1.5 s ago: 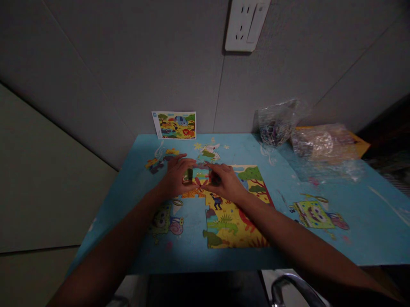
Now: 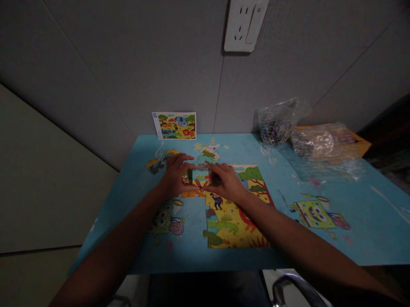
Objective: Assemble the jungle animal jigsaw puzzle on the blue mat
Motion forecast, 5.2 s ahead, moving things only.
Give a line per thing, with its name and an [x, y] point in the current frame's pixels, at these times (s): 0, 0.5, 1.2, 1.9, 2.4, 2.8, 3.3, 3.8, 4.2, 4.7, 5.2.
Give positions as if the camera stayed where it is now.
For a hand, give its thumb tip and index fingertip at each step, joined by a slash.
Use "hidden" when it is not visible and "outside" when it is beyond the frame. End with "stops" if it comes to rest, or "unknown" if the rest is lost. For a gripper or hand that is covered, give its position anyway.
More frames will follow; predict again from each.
yellow puzzle piece with purple hippo: [171, 153] [171, 153] [171, 153] [171, 153] [171, 156] [186, 161] [204, 176] [203, 177] [203, 177] [201, 182] [197, 190]
left hand: [198, 186]/[196, 169] [199, 187]/[195, 169] [186, 172]/[189, 161] [161, 165]/[163, 155] [171, 160]/[164, 156] [182, 162]/[180, 160] [199, 183]/[200, 172] [195, 178]/[200, 172] [193, 177]/[199, 172] [196, 182]/[192, 181] [193, 183]/[199, 177]
right hand: [201, 189]/[204, 168] [201, 189]/[204, 168] [206, 182]/[208, 164] [217, 175]/[213, 164] [217, 168]/[216, 160] [213, 172]/[211, 160] [206, 178]/[206, 177] [206, 178]/[205, 174] [209, 179]/[205, 176] [208, 176]/[206, 172] [207, 179]/[207, 180]

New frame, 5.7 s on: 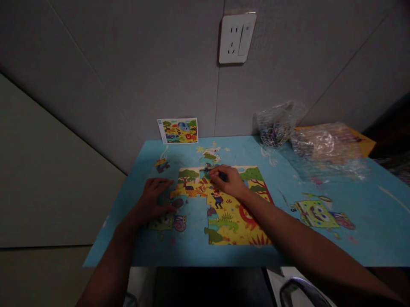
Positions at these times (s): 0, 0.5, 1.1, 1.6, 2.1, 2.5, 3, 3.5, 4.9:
yellow puzzle piece with purple hippo: [176, 199] [189, 207] [197, 208] stops
left hand: [177, 207]/[176, 184] [191, 220]/[193, 196] [198, 225]/[202, 197] [197, 223]/[198, 197] [195, 220]/[201, 202] [196, 219]/[201, 201] [195, 219]/[201, 202] [193, 219]/[200, 202] [200, 190]/[199, 175]
right hand: [212, 176]/[210, 177] [212, 177]/[209, 178] [212, 177]/[210, 178] [212, 177]/[210, 179] [212, 178]/[210, 179] [213, 179]/[210, 179] [213, 179]/[209, 180] [214, 179]/[209, 180] [205, 188]/[205, 174]

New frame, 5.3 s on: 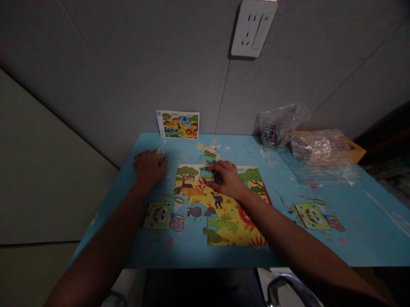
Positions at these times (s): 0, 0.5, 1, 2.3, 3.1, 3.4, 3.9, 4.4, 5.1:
yellow and blue puzzle piece with dark animal: [160, 158] [160, 158] [198, 176] [199, 181] [198, 181] [195, 181] [182, 203] [185, 206] [184, 208]
left hand: [166, 161]/[159, 153] [166, 162]/[155, 155] [196, 175]/[193, 172] [195, 179]/[193, 175] [194, 179]/[194, 175] [191, 178]/[190, 174] [181, 199]/[173, 197] [182, 206]/[173, 206] [189, 213]/[186, 211]

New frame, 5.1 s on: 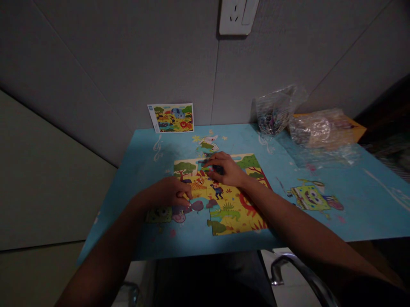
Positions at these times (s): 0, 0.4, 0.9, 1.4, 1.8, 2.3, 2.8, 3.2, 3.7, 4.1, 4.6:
teal puzzle piece with red plant: [203, 168] [203, 168] [203, 168] [204, 168] [210, 170] [210, 188] [209, 198] [199, 194] [202, 217] [200, 222] [202, 223]
left hand: [190, 205]/[187, 203] [189, 205]/[186, 205] [188, 202]/[182, 198] [193, 197]/[191, 185] [197, 212]/[203, 179] [193, 199]/[200, 177] [204, 209]/[208, 185] [199, 204]/[199, 184] [199, 233]/[198, 203] [198, 236]/[194, 209] [203, 234]/[209, 208]
right hand: [208, 173]/[204, 169] [208, 173]/[204, 169] [210, 173]/[205, 165] [211, 172]/[211, 159] [213, 179]/[211, 165] [214, 200]/[210, 184] [216, 178]/[213, 178] [216, 177]/[212, 177] stops

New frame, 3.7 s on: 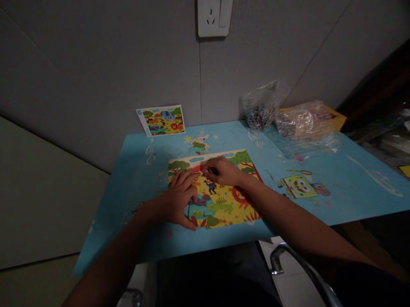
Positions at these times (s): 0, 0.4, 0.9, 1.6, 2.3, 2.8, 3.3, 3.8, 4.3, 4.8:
teal puzzle piece with red plant: [197, 216] [195, 221] [197, 221] [197, 222] [191, 222] [178, 227] [176, 228] stops
left hand: [195, 232]/[193, 203] [195, 234]/[189, 208] [198, 232]/[204, 206] [200, 231]/[203, 207] [193, 230]/[195, 207] [170, 225]/[182, 214] [178, 233]/[177, 213] [174, 230]/[175, 212] stops
right hand: [208, 175]/[204, 175] [207, 175]/[203, 175] [207, 175]/[203, 175] [207, 175]/[204, 175] [207, 175]/[204, 175] [207, 175]/[204, 175] [207, 175]/[204, 176] [207, 175]/[204, 175] [203, 160]/[203, 158] [196, 150]/[199, 143]

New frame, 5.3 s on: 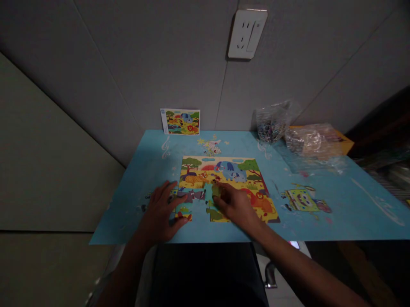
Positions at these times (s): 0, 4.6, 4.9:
green and blue puzzle piece: [212, 192] [222, 223] [222, 223]
clear bubble wrap bag: [313, 156] [306, 150] [302, 138]
left hand: [183, 216]/[186, 198] [204, 217]/[209, 202] [200, 203]/[199, 185]
right hand: [216, 198]/[213, 187] [310, 163]/[323, 162] [311, 147]/[312, 144]

